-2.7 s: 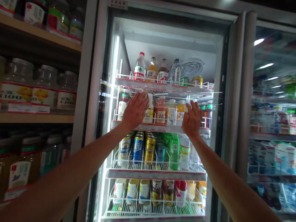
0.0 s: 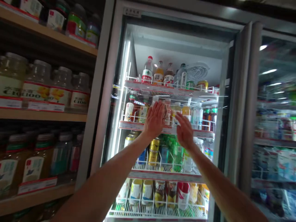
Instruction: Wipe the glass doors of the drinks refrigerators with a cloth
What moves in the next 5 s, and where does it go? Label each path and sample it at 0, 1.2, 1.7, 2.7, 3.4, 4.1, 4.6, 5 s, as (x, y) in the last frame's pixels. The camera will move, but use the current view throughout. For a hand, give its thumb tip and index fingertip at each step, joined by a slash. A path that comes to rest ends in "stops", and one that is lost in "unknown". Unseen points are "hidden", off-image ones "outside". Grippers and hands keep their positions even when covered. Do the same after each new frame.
small beige cloth: (163, 111) (185, 107) (171, 111) (199, 122) (168, 129) (189, 138) (175, 148) (179, 146)
left hand: (164, 118)/(165, 103) (144, 120)/(145, 107) (144, 120)/(145, 107) (148, 130)/(147, 117) (149, 133)/(148, 119) (156, 145)/(158, 134) stops
right hand: (178, 124)/(175, 114) (184, 114)/(184, 104) (173, 119)/(169, 111) (193, 129)/(194, 120) (172, 138)/(168, 128) (186, 147)/(185, 137) (177, 158)/(174, 147) (181, 155)/(183, 144)

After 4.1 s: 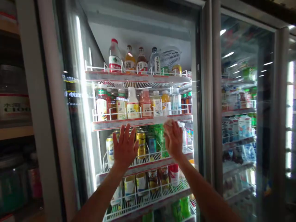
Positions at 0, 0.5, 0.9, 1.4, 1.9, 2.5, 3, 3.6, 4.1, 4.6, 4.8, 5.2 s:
small beige cloth: (169, 125) (158, 138) (161, 135) (162, 138) (170, 131) (158, 125) (169, 121) (174, 117) (178, 112) (188, 109) (158, 114) (185, 102)
left hand: (138, 140)/(136, 129) (138, 141)/(136, 128) (138, 141)/(136, 128) (138, 141)/(136, 128) (138, 141)/(135, 129) (137, 141)/(136, 129) (137, 142)/(135, 130) (137, 142)/(136, 130) (137, 142)/(135, 130) (136, 143)/(135, 130) (136, 143)/(136, 131) (125, 126)/(120, 112)
right hand: (168, 135)/(165, 125) (161, 147)/(156, 138) (164, 143)/(164, 132) (164, 147)/(164, 137) (168, 141)/(169, 130) (160, 138)/(158, 127) (167, 130)/(168, 120) (170, 127)/(172, 116) (174, 120)/(175, 109) (181, 115)/(185, 105) (158, 125)/(154, 115) (180, 109)/(181, 99)

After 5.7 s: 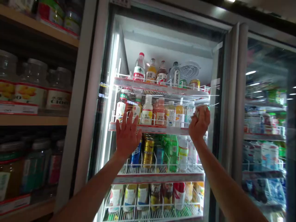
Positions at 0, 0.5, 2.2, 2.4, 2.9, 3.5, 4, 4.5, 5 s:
small beige cloth: (206, 114) (209, 111) (191, 86) (148, 86) (132, 69) (104, 104) (122, 125) (122, 141) (129, 148)
left hand: (141, 129)/(139, 116) (141, 130)/(139, 116) (121, 107)/(119, 95) (119, 106)/(117, 94) (109, 108)/(109, 97) (91, 127)/(90, 114) (110, 141)/(109, 128) (110, 151)/(110, 137) (113, 155)/(113, 143)

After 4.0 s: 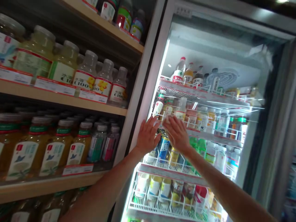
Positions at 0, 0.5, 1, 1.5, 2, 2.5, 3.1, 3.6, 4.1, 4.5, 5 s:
small beige cloth: (168, 121) (166, 135) (171, 143) (198, 137) (188, 143) (195, 142) (206, 151) (217, 152) (225, 150) (237, 142) (230, 141)
left hand: (160, 133)/(161, 122) (160, 142)/(161, 130) (159, 146)/(161, 136) (158, 145)/(162, 136) (158, 145)/(162, 135) (162, 146)/(167, 136) (182, 156)/(186, 145) (182, 156)/(187, 145) (183, 157)/(185, 145) (183, 158)/(183, 145) (182, 158)/(181, 145)
right hand: (169, 131)/(164, 123) (168, 147)/(163, 137) (168, 157)/(164, 148) (188, 145)/(190, 135) (185, 153)/(186, 143) (192, 153)/(194, 142) (205, 161)/(203, 150) (216, 160)/(213, 151) (216, 158)/(216, 148) (229, 150)/(236, 140) (226, 150)/(229, 140)

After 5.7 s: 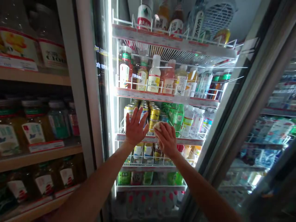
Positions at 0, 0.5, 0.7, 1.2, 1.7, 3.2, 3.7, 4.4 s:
small beige cloth: (159, 127) (153, 129) (169, 105) (130, 105) (116, 106) (174, 108) (181, 108) (178, 118)
left hand: (148, 124)/(148, 112) (143, 128)/(146, 117) (129, 131)/(132, 120) (108, 139)/(107, 127) (92, 143)/(92, 130) (151, 123)/(153, 111) stops
right hand: (160, 138)/(155, 129) (154, 139)/(148, 130) (164, 117)/(163, 105) (132, 120)/(124, 109) (119, 122)/(108, 112) (170, 121)/(169, 110) (176, 122)/(174, 111) (175, 128)/(174, 119)

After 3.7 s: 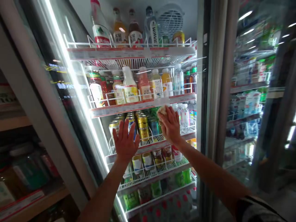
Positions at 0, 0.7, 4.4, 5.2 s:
small beige cloth: (162, 112) (162, 122) (184, 84) (154, 87)
left hand: (139, 134)/(136, 124) (139, 134)/(136, 123) (132, 121)/(126, 108) (131, 122)/(126, 109)
right hand: (162, 126)/(157, 116) (163, 132)/(159, 124) (179, 94)/(178, 81) (155, 100)/(150, 90)

